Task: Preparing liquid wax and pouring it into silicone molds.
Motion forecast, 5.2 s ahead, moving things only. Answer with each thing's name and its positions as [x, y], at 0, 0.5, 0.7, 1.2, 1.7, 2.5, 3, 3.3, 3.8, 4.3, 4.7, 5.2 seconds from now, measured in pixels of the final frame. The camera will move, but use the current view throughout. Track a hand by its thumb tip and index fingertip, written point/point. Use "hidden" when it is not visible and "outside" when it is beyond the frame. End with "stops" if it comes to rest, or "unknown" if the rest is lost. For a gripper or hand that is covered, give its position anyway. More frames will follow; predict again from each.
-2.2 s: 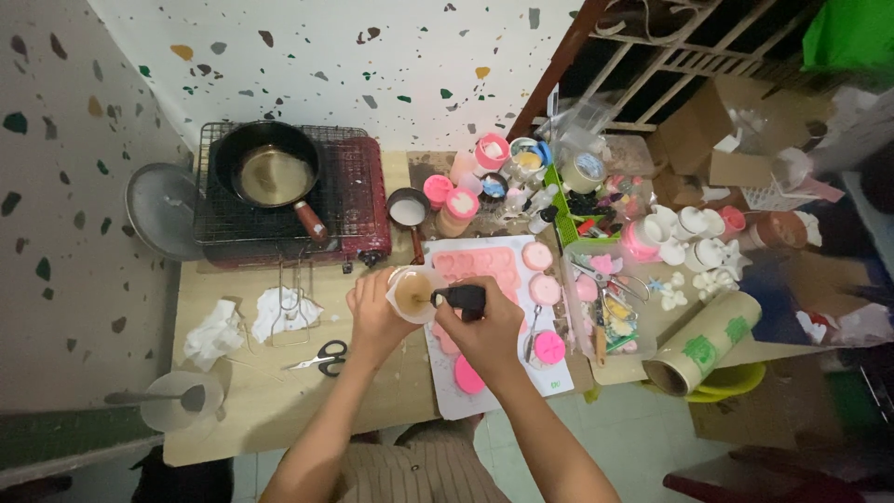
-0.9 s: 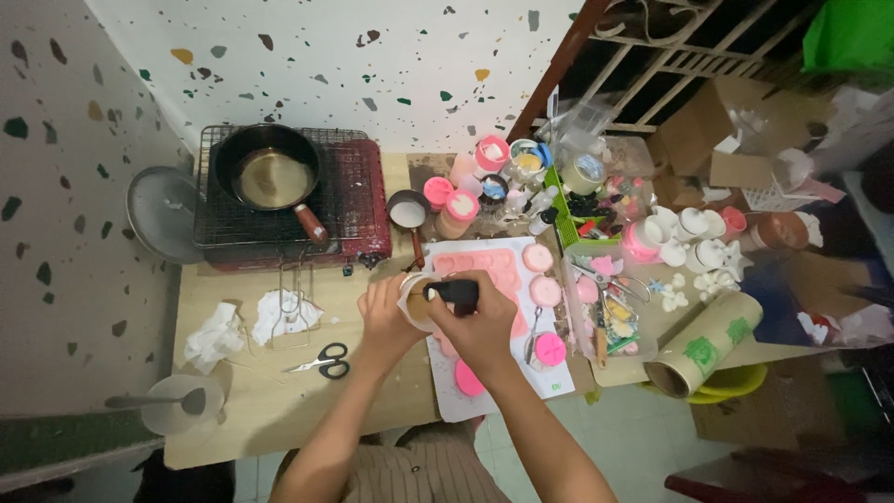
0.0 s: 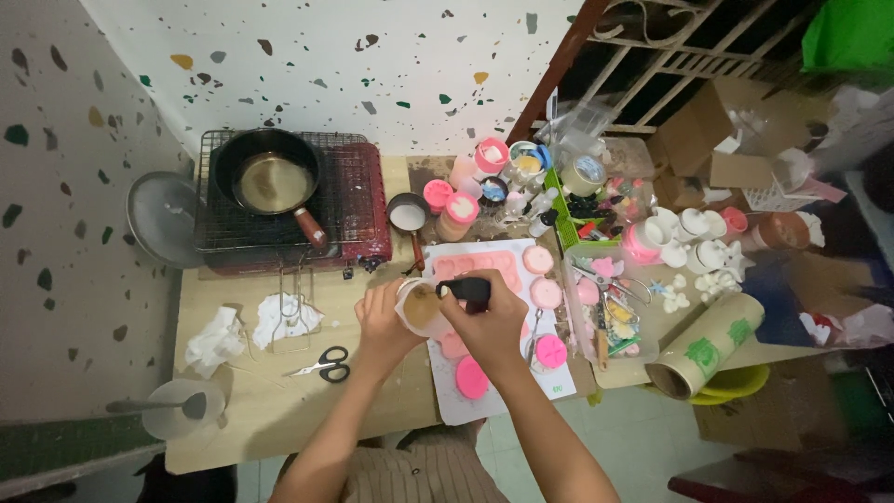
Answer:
left hand: [438, 332]/[406, 279] [430, 322]/[400, 274] [428, 324]/[399, 273] [431, 317]/[401, 270] [431, 310]/[403, 270] [430, 318]/[401, 272] [431, 317]/[402, 270] [434, 313]/[407, 270] [434, 321]/[410, 275] [431, 325]/[402, 272] [428, 317]/[400, 268] [425, 312]/[398, 267]

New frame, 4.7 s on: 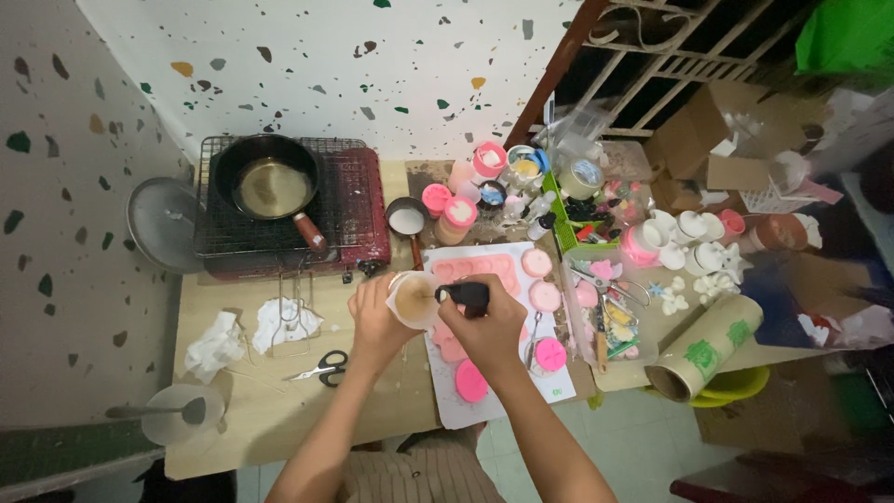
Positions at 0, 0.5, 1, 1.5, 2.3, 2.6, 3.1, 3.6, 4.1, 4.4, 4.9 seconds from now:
black handheld electric mixer: [465, 293] [459, 300] [461, 300] [459, 301] [465, 306] [465, 314] [444, 346] [439, 351] stops
left hand: [428, 322]/[399, 273] [425, 316]/[397, 271] [427, 315]/[396, 270] [427, 311]/[397, 268] [423, 305]/[391, 266] [417, 301]/[390, 265] [409, 298]/[380, 261] stops
right hand: [447, 298]/[463, 287] [439, 305]/[457, 293] [441, 304]/[458, 293] [441, 304]/[457, 292] [444, 306]/[460, 294] [444, 313]/[465, 300] [432, 349]/[454, 327] [426, 358]/[450, 336] stops

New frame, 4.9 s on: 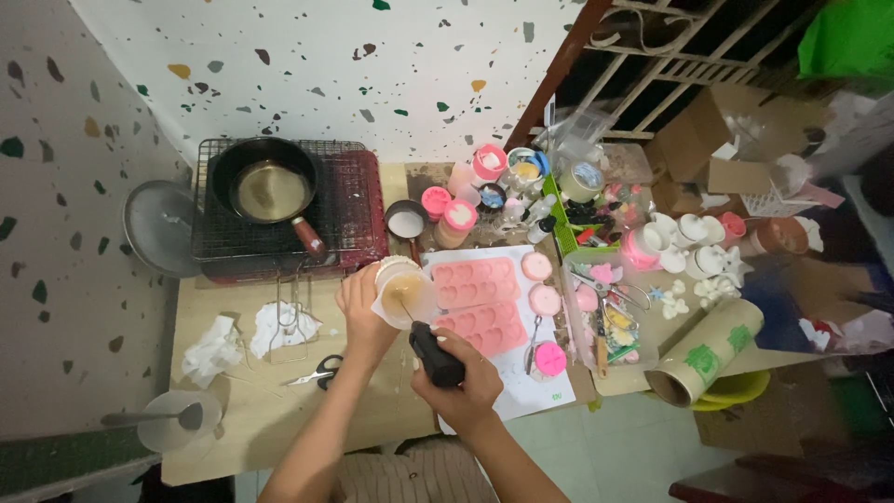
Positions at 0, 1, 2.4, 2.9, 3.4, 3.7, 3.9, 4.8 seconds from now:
small clear plastic measuring cup of wax: [405, 295] [409, 298] [423, 321] stops
black handheld electric mixer: [436, 355] [433, 353] [462, 343] [461, 349] [465, 347] [469, 341] [468, 342] [454, 352]
left hand: [406, 295]/[379, 264] [407, 300]/[383, 268] [434, 340]/[402, 293] [433, 339]/[403, 294] [432, 339]/[403, 294] [430, 338]/[402, 297] [432, 343]/[401, 297] [431, 336]/[401, 294]
right hand: [422, 363]/[446, 340] [420, 361]/[444, 339] [448, 344]/[468, 326] [445, 349]/[464, 336] [449, 347]/[470, 333] [453, 341]/[473, 325] [450, 343]/[472, 325] [440, 352]/[458, 336]

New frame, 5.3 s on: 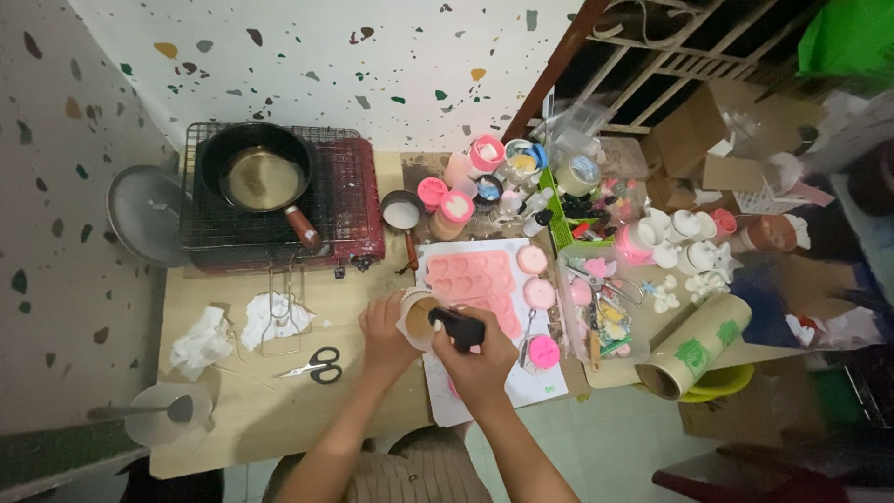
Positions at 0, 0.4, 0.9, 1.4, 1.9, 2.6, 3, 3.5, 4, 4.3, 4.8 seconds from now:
small clear plastic measuring cup of wax: [422, 319] [423, 316] [418, 312] [419, 310] [416, 309] [409, 308] stops
black handheld electric mixer: [458, 326] [469, 323] [469, 331] [464, 338] [456, 348] [451, 352] [458, 353] stops
left hand: [432, 328]/[404, 289] [430, 332]/[402, 289] [431, 327]/[398, 283] [430, 327]/[399, 281] [419, 317]/[393, 280] [416, 316]/[389, 279] [418, 317]/[386, 278] [417, 313]/[386, 276] stops
right hand: [442, 326]/[462, 312] [455, 321]/[473, 308] [455, 329]/[471, 316] [447, 335]/[466, 322] [443, 354]/[459, 332] [438, 363]/[451, 337] [441, 359]/[462, 335] stops

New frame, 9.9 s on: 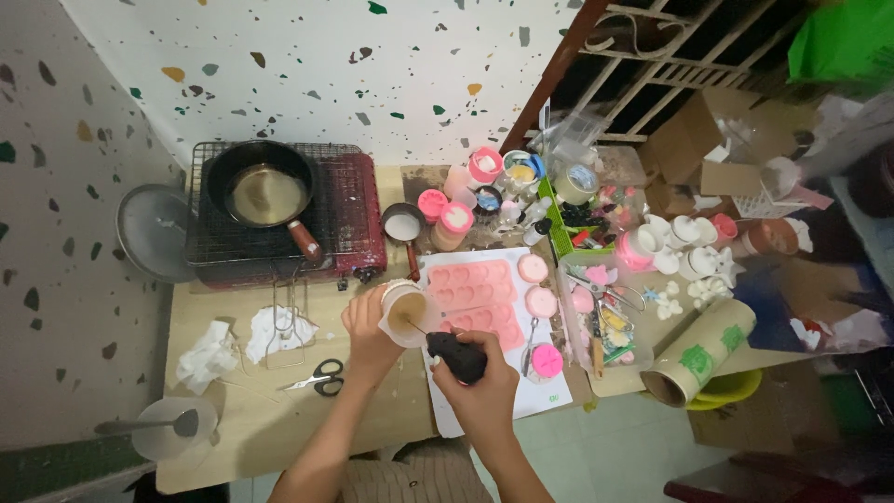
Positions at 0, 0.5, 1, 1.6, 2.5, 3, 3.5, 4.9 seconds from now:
small clear plastic measuring cup of wax: [408, 313] [408, 313] [408, 313] [408, 313] [408, 313] [406, 313] [400, 312] [381, 335]
black handheld electric mixer: [457, 356] [457, 358] [455, 356] [456, 356] [470, 358] [477, 358] [485, 357] [443, 369]
left hand: [415, 318]/[386, 284] [413, 317]/[386, 283] [413, 318]/[387, 284] [413, 318]/[386, 284] [413, 323]/[386, 285] [414, 323]/[385, 285] [413, 333]/[383, 289] [382, 406]/[371, 377]
right hand: [441, 359]/[461, 338] [442, 361]/[461, 339] [440, 359]/[460, 338] [440, 360]/[460, 338] [455, 363]/[476, 341] [465, 361]/[488, 342] [491, 362]/[499, 352] [456, 352]/[424, 348]

